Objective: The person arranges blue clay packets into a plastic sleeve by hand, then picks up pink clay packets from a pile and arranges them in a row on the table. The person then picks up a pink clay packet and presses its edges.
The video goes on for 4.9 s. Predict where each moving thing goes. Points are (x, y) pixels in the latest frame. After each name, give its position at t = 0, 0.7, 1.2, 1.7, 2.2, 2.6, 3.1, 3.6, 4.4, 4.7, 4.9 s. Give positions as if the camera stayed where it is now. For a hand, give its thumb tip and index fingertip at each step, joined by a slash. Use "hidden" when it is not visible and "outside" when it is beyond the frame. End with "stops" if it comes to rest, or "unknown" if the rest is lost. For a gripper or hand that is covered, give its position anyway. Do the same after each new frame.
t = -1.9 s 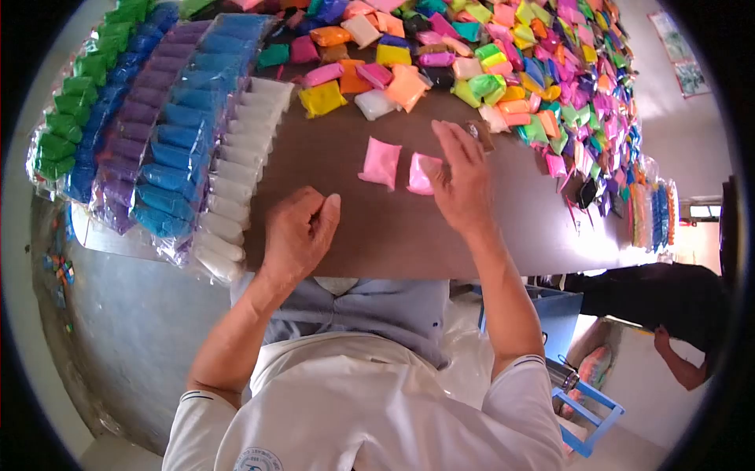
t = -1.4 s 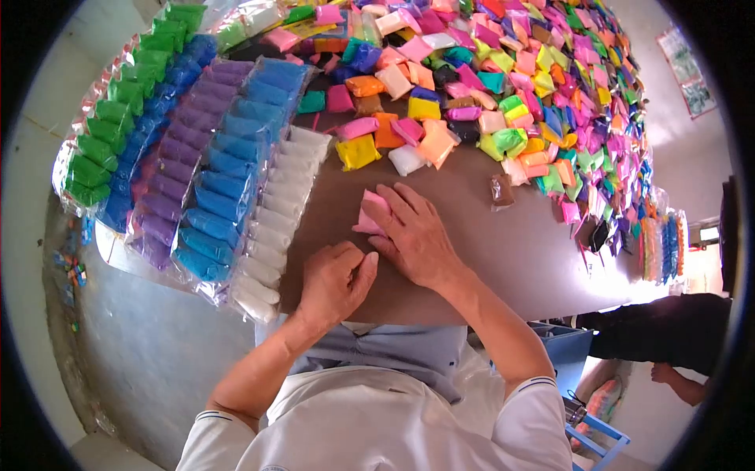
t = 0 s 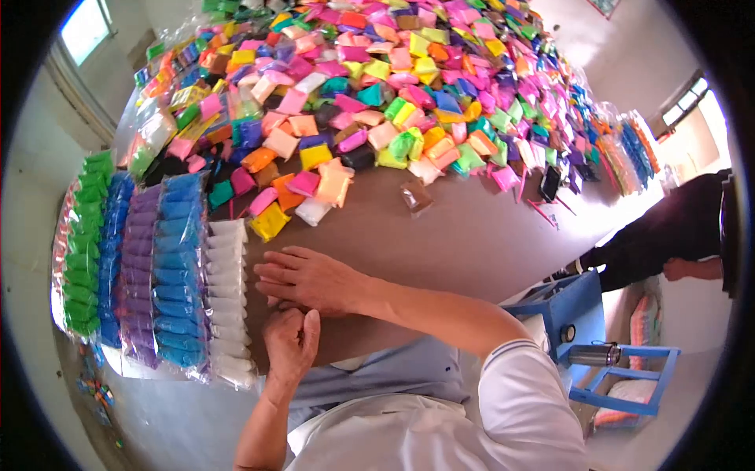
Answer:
pink clay packet: hidden hidden (475, 123) (401, 267) (359, 301) (353, 296) (354, 315) (354, 308) (357, 304) (366, 250) (343, 261)
left hand: (313, 311)/(301, 329) (320, 312)/(306, 332) (318, 310)/(306, 332) (330, 305)/(350, 316) (351, 312)/(359, 315) (355, 313)/(361, 310) (352, 319)/(360, 327) (361, 320)/(369, 317) (360, 317)/(362, 308) (364, 324)/(363, 332) (365, 328)/(363, 337)
right hand: (284, 303)/(262, 283) (472, 172)/(472, 169) (475, 130)/(476, 133) (418, 270)/(408, 259) (360, 314)/(358, 305) (361, 298)/(363, 305) (362, 301)/(354, 297) (364, 306)/(364, 296) (365, 304)/(363, 292) (366, 235)/(372, 221) (335, 247)/(341, 229)

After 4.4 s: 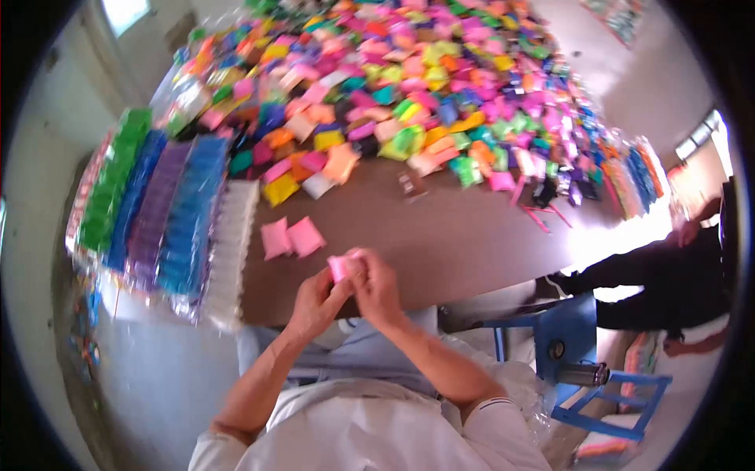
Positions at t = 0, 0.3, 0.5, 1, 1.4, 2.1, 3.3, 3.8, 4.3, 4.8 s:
pink clay packet: (344, 267) (359, 221) (339, 229) (334, 220) (334, 220) (334, 220) (335, 225) (324, 230) stops
left hand: (346, 280)/(349, 275) (348, 285)/(345, 294) stops
right hand: (350, 262)/(351, 255) (360, 205)/(368, 196) (333, 214)/(341, 202) (282, 259)/(264, 225) (278, 266)/(268, 212) (282, 258)/(267, 209) (339, 241)/(337, 210) (322, 243)/(321, 223) (328, 242)/(326, 228) (484, 194)/(484, 194)

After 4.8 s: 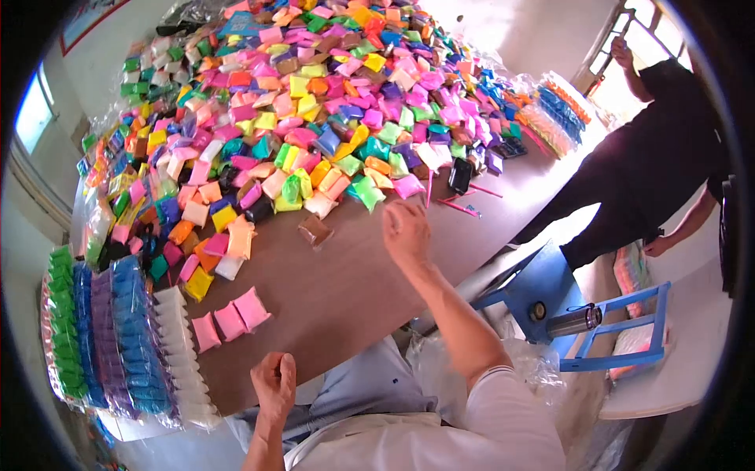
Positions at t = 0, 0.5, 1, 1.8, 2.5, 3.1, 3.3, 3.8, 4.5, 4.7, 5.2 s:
pink clay packet: hidden hidden (451, 136) (292, 298) (276, 296) (273, 290) (272, 292) stops
left hand: (289, 354)/(290, 368) (287, 344)/(289, 358) (284, 341)/(286, 352) (283, 352)/(285, 362) (266, 340)/(263, 343) (277, 300)/(276, 297) (269, 312)/(268, 308) (275, 363)/(273, 367) stops
right hand: (388, 213)/(388, 213) (448, 148)/(452, 146) (446, 136)/(456, 136) (313, 304)/(293, 292) (282, 306)/(275, 290) (289, 305)/(278, 290) (288, 304)/(278, 290) (297, 146)/(300, 147) (280, 130)/(290, 121) (278, 130)/(285, 122) (200, 178)/(198, 167)

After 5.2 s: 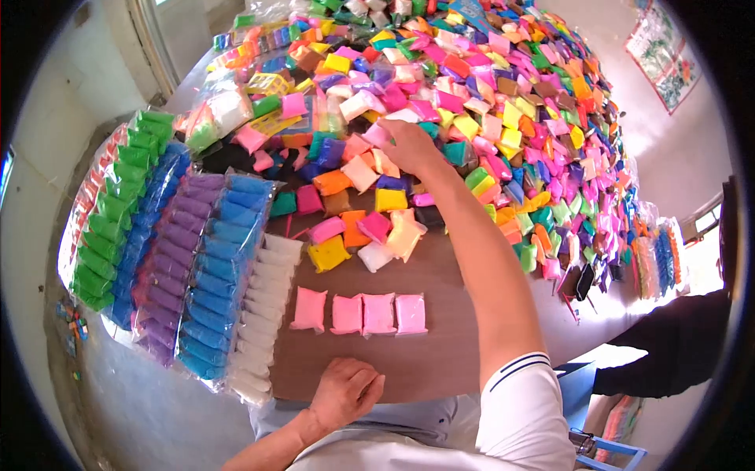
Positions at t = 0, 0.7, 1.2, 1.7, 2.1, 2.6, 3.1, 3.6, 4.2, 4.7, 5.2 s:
pink clay packet: (377, 134) (406, 252) (384, 359) (388, 363) (409, 367) (444, 318) stops
pink clay packet: hidden hidden hidden hidden hidden hidden hidden hidden hidden (439, 190) (386, 363)
left hand: (380, 380)/(375, 381) (360, 366)/(365, 372) (378, 368)/(372, 367) (385, 373)/(374, 369) (388, 378)/(378, 378) (385, 378)/(377, 381) (385, 378)/(377, 382) (382, 379)/(375, 382) (380, 378)/(373, 380) (374, 374)/(368, 376) (377, 373)/(374, 367)
right hand: (382, 141)/(383, 126) (417, 241)/(410, 255) (388, 364)/(383, 348) (385, 365)/(378, 357) (410, 370)/(408, 354) (443, 341)/(447, 324) (435, 328)/(440, 311) (439, 197)/(435, 188) (432, 170)/(433, 168) (439, 187)/(438, 196) (389, 364)/(388, 354)

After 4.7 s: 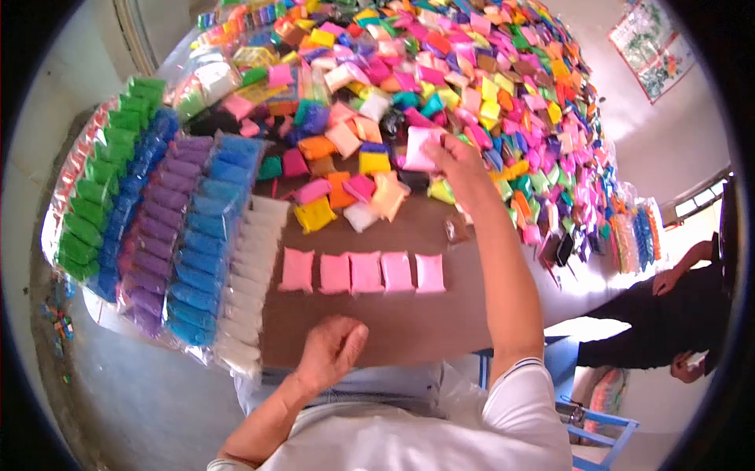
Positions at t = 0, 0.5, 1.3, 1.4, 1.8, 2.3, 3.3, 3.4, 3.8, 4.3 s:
pink clay packet: (423, 148) (378, 320) (379, 322) (379, 322) (378, 324) (375, 323) (374, 320) (372, 320) (402, 314) (452, 271)
left hand: (366, 332)/(360, 336) (369, 331)/(365, 327) (372, 331)/(366, 331) (374, 333)/(368, 331) (375, 337)/(371, 332) (370, 331)/(369, 330) (371, 329)/(366, 332) (369, 329)/(363, 334) (380, 325)/(363, 338) (381, 327)/(361, 343)
right hand: (424, 145)/(422, 155) (381, 320)/(378, 312) (383, 327)/(377, 322) (382, 324)/(374, 319) (380, 321)/(373, 316) (383, 331)/(377, 328) (386, 320)/(375, 313) (379, 321)/(370, 318) (412, 314)/(406, 312) (458, 270)/(464, 266)

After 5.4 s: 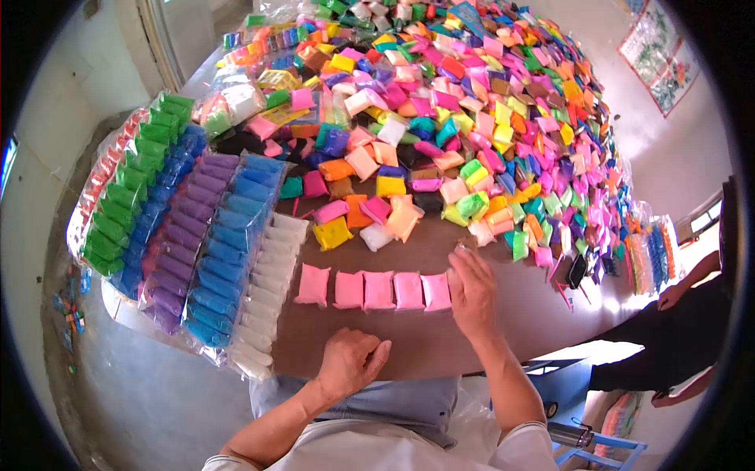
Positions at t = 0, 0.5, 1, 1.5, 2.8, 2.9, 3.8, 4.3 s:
pink clay packet: hidden (394, 97) (403, 168) (385, 325) (392, 337) (390, 335) (400, 343) (396, 346)
left hand: (389, 345)/(373, 358) (384, 341)/(367, 355) (368, 330)/(370, 333) (380, 337)/(376, 341) (378, 346)/(369, 354) (377, 344)/(367, 355) (391, 355)/(379, 351) (388, 357)/(376, 356)
right hand: (449, 275)/(450, 256) (381, 112)/(389, 90) (403, 172)/(399, 177) (386, 331)/(378, 326) (388, 342)/(383, 332) (384, 339)/(384, 331) (405, 339)/(394, 341) (400, 354)/(396, 350)

